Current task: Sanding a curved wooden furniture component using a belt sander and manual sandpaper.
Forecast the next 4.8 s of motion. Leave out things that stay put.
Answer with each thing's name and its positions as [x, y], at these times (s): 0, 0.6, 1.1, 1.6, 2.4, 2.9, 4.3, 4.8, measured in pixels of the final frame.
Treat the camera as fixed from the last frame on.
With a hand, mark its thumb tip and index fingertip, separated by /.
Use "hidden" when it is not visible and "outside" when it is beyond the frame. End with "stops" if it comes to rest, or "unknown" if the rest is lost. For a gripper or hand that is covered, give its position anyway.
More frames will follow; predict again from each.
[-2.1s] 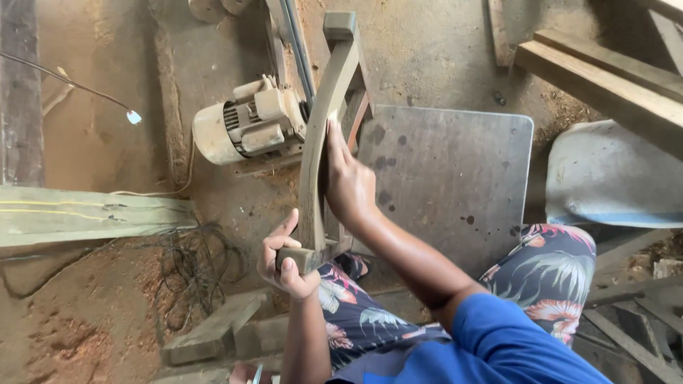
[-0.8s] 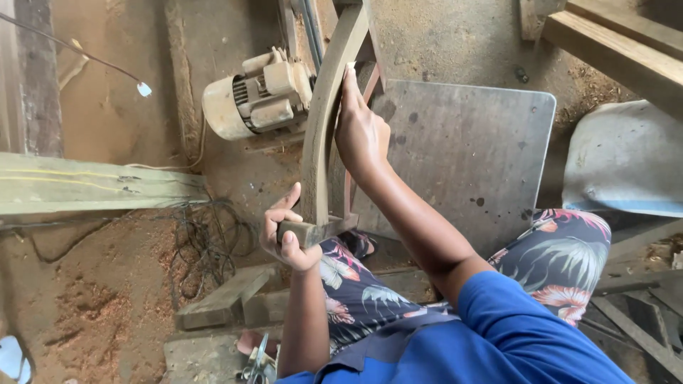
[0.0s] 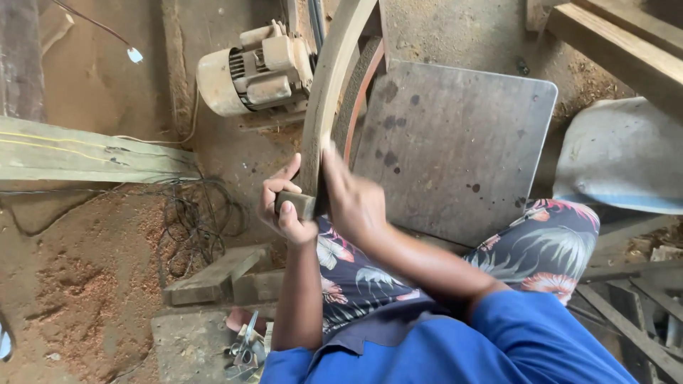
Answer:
curved wooden furniture frame: [328, 85] [324, 89] [322, 90] [313, 97] [322, 94] [325, 90] [312, 102] [314, 111]
folded piece of sandpaper: [326, 146] [342, 81] [321, 146] [316, 170] [321, 186] [325, 101] [326, 85] [320, 160]
left hand: [290, 204]/[299, 197] [290, 205]/[301, 197] [284, 201]/[296, 193] [281, 198]/[295, 191] [276, 144]/[278, 130] [259, 151]/[279, 124] [245, 170]/[257, 119] [254, 159]/[256, 119]
right hand: [335, 184]/[323, 141] [340, 120]/[340, 74] [332, 201]/[322, 148] [322, 221]/[318, 167] [330, 207]/[321, 180] [320, 135]/[329, 95] [332, 124]/[331, 80] [320, 189]/[321, 151]

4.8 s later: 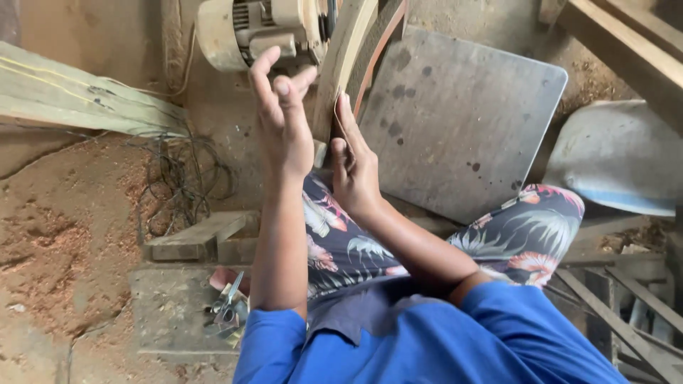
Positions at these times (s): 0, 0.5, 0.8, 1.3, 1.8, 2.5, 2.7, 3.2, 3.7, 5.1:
curved wooden furniture frame: [341, 48] [342, 52] [339, 53] [339, 54] [343, 62] [348, 21] [351, 24] [345, 8] [363, 5] [363, 12]
folded piece of sandpaper: [337, 109] [335, 146] [332, 138] [338, 158] [340, 157] [336, 66] outside outside outside outside
left hand: [275, 88]/[277, 53] [276, 83]/[283, 53] [273, 86]/[279, 49] [281, 87]/[277, 52] [280, 91]/[288, 63] [303, 98]/[290, 58] [311, 96]/[303, 62] [311, 90]/[299, 56] [316, 99]/[305, 60] [339, 107]/[304, 67]
right hand: [334, 140]/[338, 101] [338, 186]/[339, 141] [334, 180]/[337, 136] [343, 194]/[342, 149] [348, 191]/[345, 147] [333, 101]/[340, 54] outside outside outside outside

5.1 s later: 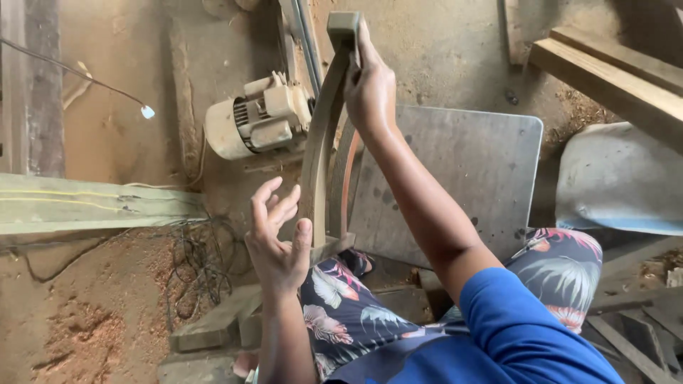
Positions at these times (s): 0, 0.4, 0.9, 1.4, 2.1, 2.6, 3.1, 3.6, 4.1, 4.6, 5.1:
curved wooden furniture frame: [320, 133] [311, 135] [317, 136] [321, 123] [318, 137] [313, 136] [295, 141] [333, 152] [313, 129] [324, 128] [321, 129]
folded piece of sandpaper: [357, 41] [354, 54] [367, 79] [362, 55] [328, 59] [289, 210] [408, 170] [411, 186] [431, 188] [398, 172] [318, 218]
left hand: [311, 219]/[279, 183] [305, 219]/[272, 182] [326, 211]/[296, 186] [317, 205]/[292, 183] [277, 214]/[265, 178] [254, 227]/[211, 186] [240, 287]/[210, 199] [345, 97]/[317, 53] [318, 195]/[321, 192] [313, 202]/[334, 165] [287, 211]/[292, 177]
right hand: [356, 64]/[368, 17] [355, 87]/[365, 35] [367, 93]/[365, 77] [362, 78]/[366, 57] [337, 85]/[315, 77] [312, 202]/[298, 200] [407, 177]/[397, 163] [418, 193]/[412, 182] [433, 192]/[431, 186] [397, 161]/[401, 153] [328, 250]/[315, 214]

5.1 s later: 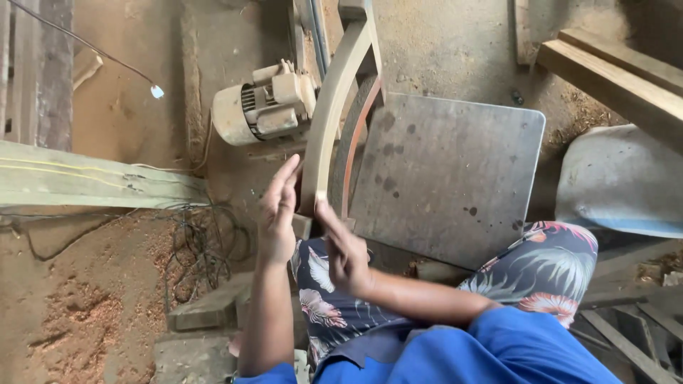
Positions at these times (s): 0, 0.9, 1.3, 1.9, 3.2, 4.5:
folded piece of sandpaper: [321, 202] [332, 144] [376, 31] [364, 58] [363, 57] [324, 169]
left hand: [291, 191]/[298, 159] [294, 190]/[302, 160] [296, 190]/[306, 163] [294, 188]/[306, 163] [291, 185]/[301, 153] [265, 196]/[293, 163]
right hand: [330, 234]/[319, 196] [335, 166]/[335, 129] [367, 60]/[372, 30] [355, 85]/[359, 50] [355, 78]/[362, 46] [328, 198]/[323, 161]

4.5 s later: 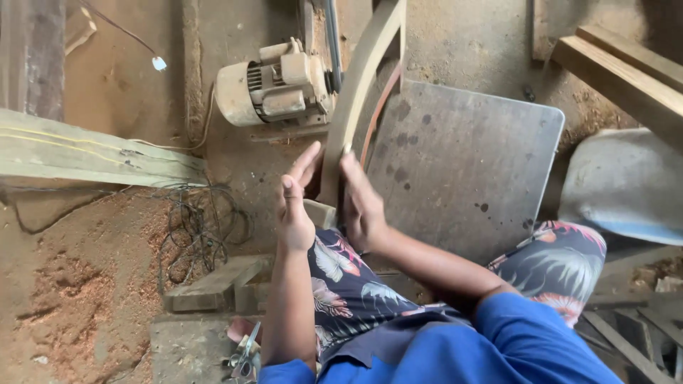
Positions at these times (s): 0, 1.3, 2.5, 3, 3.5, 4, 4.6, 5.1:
curved wooden furniture frame: [353, 91] [366, 95] [351, 110] [351, 97] [349, 99] [350, 101] [350, 100] [343, 92]
folded piece of sandpaper: [347, 155] [406, 27] [386, 81] [365, 154] [361, 165] [365, 136] [404, 66] [382, 70]
left hand: [287, 177]/[316, 146] [302, 166]/[326, 134] [335, 158]/[313, 132] [334, 158]/[315, 133] [330, 163]/[310, 135] [325, 160]/[311, 145] stops
right hand: [349, 185]/[346, 146] [391, 63]/[401, 22] [381, 117]/[372, 99] [361, 172]/[354, 165] [365, 186]/[356, 163] [364, 160]/[353, 139] [379, 82]/[383, 56] [380, 110]/[364, 96]

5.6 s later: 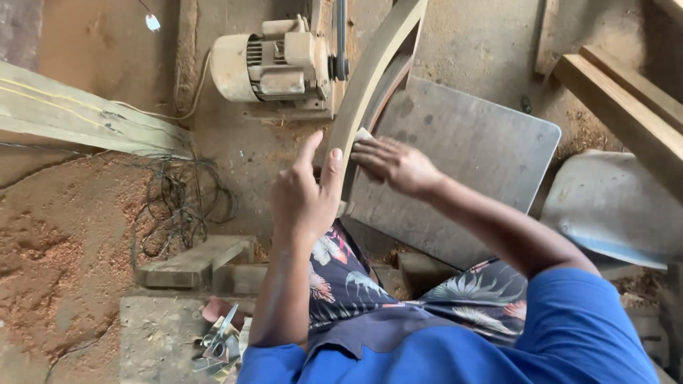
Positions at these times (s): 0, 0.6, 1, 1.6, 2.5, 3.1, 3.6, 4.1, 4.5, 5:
curved wooden furniture frame: [365, 83] [365, 92] [360, 95] [357, 100] [357, 87] [364, 101] [366, 92] [359, 94] [353, 108] [354, 113]
folded piece of sandpaper: [364, 141] [379, 119] [383, 106] [365, 161] [361, 151] [376, 143] [351, 174] [354, 175] [362, 146] [363, 187]
right hand: [366, 154]/[354, 146] [378, 150]/[364, 138] [379, 157]/[370, 130] [370, 165]/[351, 151] [366, 173]/[358, 162] [371, 148]/[355, 144] [366, 170]/[348, 165] [363, 203]/[341, 176] [354, 155]/[366, 138] [350, 179]/[359, 186]

